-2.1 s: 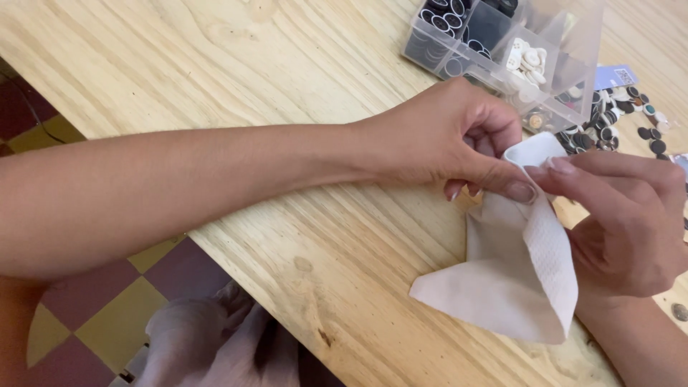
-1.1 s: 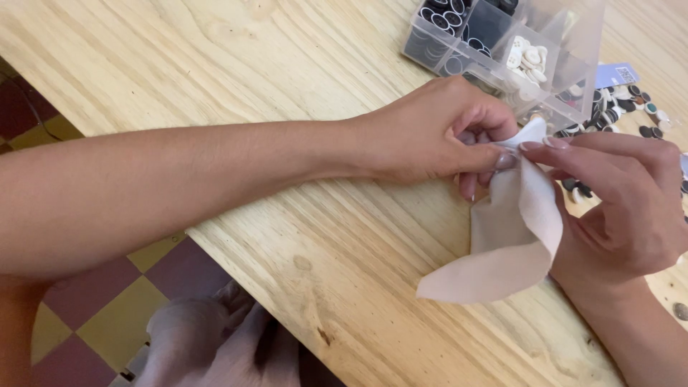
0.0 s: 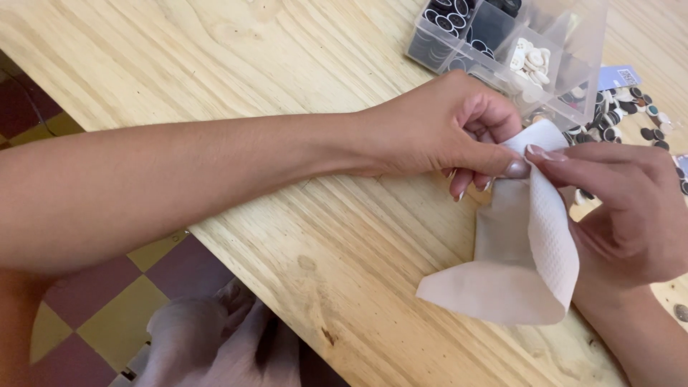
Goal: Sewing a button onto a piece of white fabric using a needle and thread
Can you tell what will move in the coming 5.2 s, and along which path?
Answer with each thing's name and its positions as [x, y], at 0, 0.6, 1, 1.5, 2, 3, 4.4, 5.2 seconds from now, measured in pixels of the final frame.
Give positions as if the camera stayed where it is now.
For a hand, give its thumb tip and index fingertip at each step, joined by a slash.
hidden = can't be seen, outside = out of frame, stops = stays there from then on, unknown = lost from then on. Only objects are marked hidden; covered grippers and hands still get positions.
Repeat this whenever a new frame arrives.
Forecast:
right hand: [532, 157]/[550, 157] [536, 150]/[546, 154] [529, 162]/[552, 163] [534, 162]/[542, 159] [521, 165]/[551, 162] [541, 146]/[544, 152] [526, 149]/[546, 135] [523, 155]/[564, 142]

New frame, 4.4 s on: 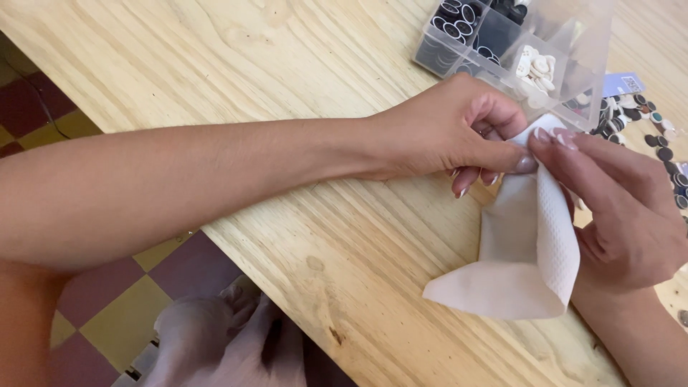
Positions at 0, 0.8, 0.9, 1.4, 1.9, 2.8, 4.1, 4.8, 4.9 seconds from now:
white fabric piece: [525, 231] [525, 240] [525, 240] [522, 232] [519, 226] [465, 266] stops
left hand: [539, 168]/[517, 169] [540, 178]/[510, 171] [543, 178]/[510, 170] [543, 173]/[505, 172] [537, 170]/[503, 177] [437, 91]/[457, 102] [495, 180]/[531, 138] [455, 196]/[507, 180] [463, 168]/[480, 176]
right hand: [531, 154]/[551, 140] [528, 159]/[569, 147] [527, 157]/[570, 146] [534, 153]/[555, 153] [549, 162]/[554, 155] [562, 149]/[588, 123] [612, 52]/[584, 56] [444, 111]/[468, 161] [434, 81]/[459, 143]

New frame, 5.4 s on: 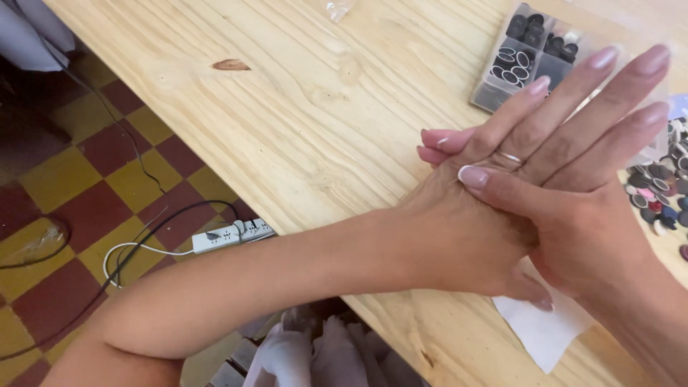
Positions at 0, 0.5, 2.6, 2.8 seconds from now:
white fabric piece: [544, 326] [544, 326] [548, 279] [551, 279]
left hand: [544, 159]/[531, 45] [487, 229]/[621, 194] [512, 241]/[511, 197] [534, 248]/[525, 211]
right hand: [464, 181]/[436, 132] [522, 218]/[439, 161] outside/[681, 215] [661, 232]/[660, 202]

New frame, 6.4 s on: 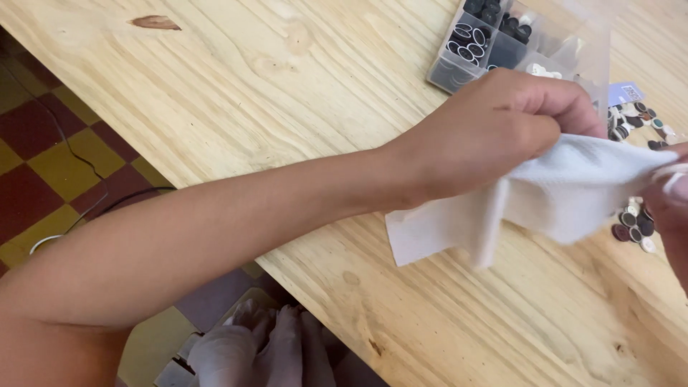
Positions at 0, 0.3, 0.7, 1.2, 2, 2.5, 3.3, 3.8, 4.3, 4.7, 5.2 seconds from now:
white fabric piece: [537, 196] [530, 212] [529, 210] [497, 223] [494, 231] [486, 230] [477, 233] [476, 235] [476, 233] [474, 232] [478, 251]
left hand: [549, 150]/[613, 163] [589, 178]/[575, 173] [594, 187]/[598, 183] [564, 171]/[547, 185] [551, 176]/[528, 172] [556, 179]/[513, 188] [552, 175]/[486, 181] [537, 181]/[484, 179] [541, 181]/[492, 182] [541, 181]/[501, 182] [559, 187]/[551, 187]
right hand: [652, 197]/[641, 187] [622, 191]/[625, 197] [587, 198]/[615, 185] [565, 184]/[613, 149] [552, 192]/[563, 170] [562, 178]/[561, 164] [546, 190]/[542, 188] [528, 199]/[544, 191] [528, 205]/[549, 192] [529, 204]/[542, 187] [558, 187]/[551, 178]

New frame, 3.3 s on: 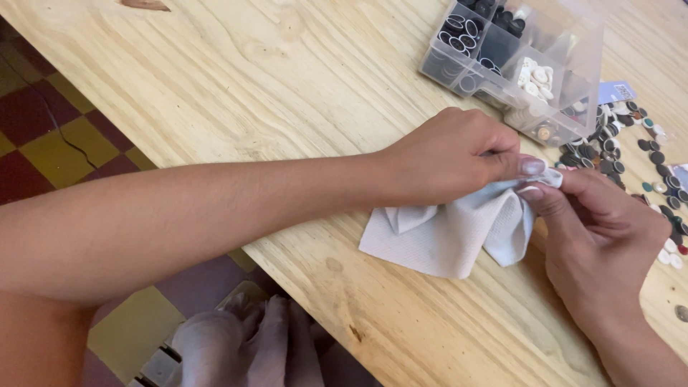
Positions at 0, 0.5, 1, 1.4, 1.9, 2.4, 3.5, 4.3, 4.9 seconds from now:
white fabric piece: [468, 224] [467, 225] [466, 224] [465, 222] [467, 240] [472, 236] [471, 228] [476, 223] [479, 216]
left hand: [543, 164]/[478, 171] [528, 172]/[475, 169] [532, 171]/[483, 171] [532, 171]/[492, 172] [548, 175]/[539, 174] [489, 171]/[521, 176] [505, 171]/[484, 173] [539, 182]/[520, 170] [515, 163]/[498, 153]
right hand: [537, 182]/[534, 180] [519, 191]/[535, 183] [519, 197]/[540, 184] [520, 196]/[533, 179] [549, 179]/[543, 170] [531, 188]/[551, 183] [539, 173]/[541, 159] [550, 175]/[551, 155] [577, 173]/[582, 162]

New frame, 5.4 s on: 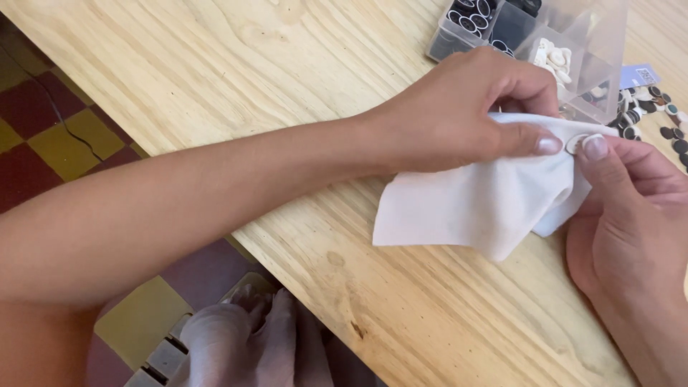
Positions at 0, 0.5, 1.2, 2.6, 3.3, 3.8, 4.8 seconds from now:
white fabric piece: [495, 191] [506, 201] [502, 197] [500, 197] [496, 199] [500, 198] [494, 199]
left hand: [555, 147]/[536, 142] [558, 165]/[553, 147] [555, 163]/[540, 171] [555, 177]/[557, 166] [564, 174]/[538, 161] [561, 151]/[555, 151] [552, 163]/[547, 154]
right hand: [591, 140]/[592, 146] [573, 154]/[576, 146] [557, 168]/[586, 158] [545, 160]/[576, 151] [537, 156]/[570, 135] [551, 149]/[579, 140] [537, 154]/[562, 142]

